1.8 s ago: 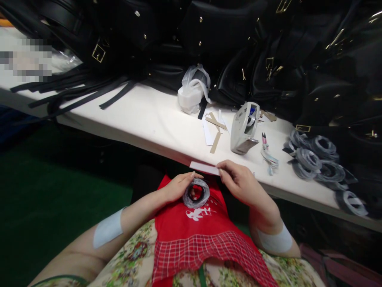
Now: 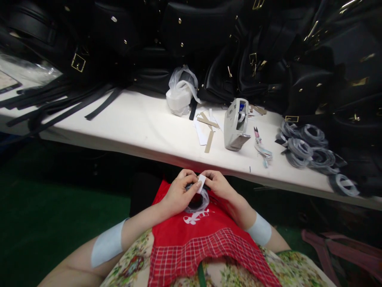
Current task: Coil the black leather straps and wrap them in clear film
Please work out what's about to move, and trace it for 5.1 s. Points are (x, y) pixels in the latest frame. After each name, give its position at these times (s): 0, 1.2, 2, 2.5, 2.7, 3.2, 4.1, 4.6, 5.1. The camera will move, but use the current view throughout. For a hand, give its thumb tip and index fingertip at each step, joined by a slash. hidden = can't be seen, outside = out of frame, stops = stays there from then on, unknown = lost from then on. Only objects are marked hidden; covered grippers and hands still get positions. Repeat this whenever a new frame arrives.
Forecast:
coiled black strap in clear film: (197, 199) (200, 198) (201, 171) (203, 170) (203, 170) (206, 170) (207, 172) (210, 174) (209, 171)
white paper strip: (201, 183) (202, 191) (200, 170) (202, 172) (203, 172) (208, 172) (209, 175) (209, 174) (207, 169)
small piece of clear tape: hidden hidden hidden hidden hidden (240, 147) (210, 176) hidden hidden
left hand: (200, 182)/(198, 190) (206, 197)/(201, 196) (203, 171)/(201, 171) (204, 175)/(204, 174) (204, 175)/(205, 175) (207, 176)/(209, 173) (208, 180)/(211, 176) (209, 170)/(208, 177) (208, 172)/(208, 175)
right hand: (198, 178)/(198, 182) (204, 186)/(202, 189) (233, 160)/(230, 149) (247, 128)/(243, 132) (249, 130)/(246, 133) (238, 150)/(238, 155) (211, 177)/(213, 185) (209, 176)/(211, 185) (216, 175)/(218, 187)

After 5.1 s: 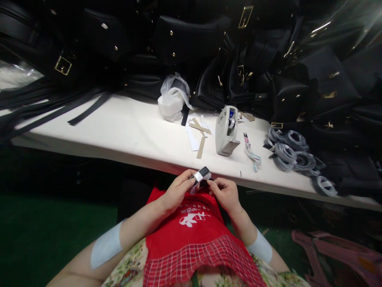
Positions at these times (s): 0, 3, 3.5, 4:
coiled black strap in clear film: (201, 178) (292, 149) hidden hidden
long black leather strap: (92, 108) (92, 108) (92, 108) (85, 105)
right hand: (208, 181)/(210, 193) (296, 151)/(291, 155) unknown

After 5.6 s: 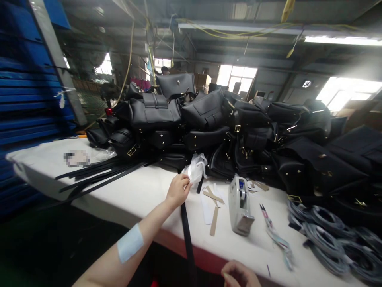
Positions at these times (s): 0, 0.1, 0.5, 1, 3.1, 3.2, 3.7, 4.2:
long black leather strap: (186, 227) (186, 227) (186, 227) (186, 227) (218, 218) (218, 210) (218, 207) (218, 202)
clear film sleeve: (194, 169) (194, 178) (206, 248) (180, 285) (183, 265) (190, 269) (196, 269) (197, 268)
left hand: (191, 183)/(190, 189) (193, 194)/(191, 202) outside outside (189, 266)/(181, 275) (195, 269)/(188, 277) (197, 264)/(197, 276) (193, 255)/(193, 274)

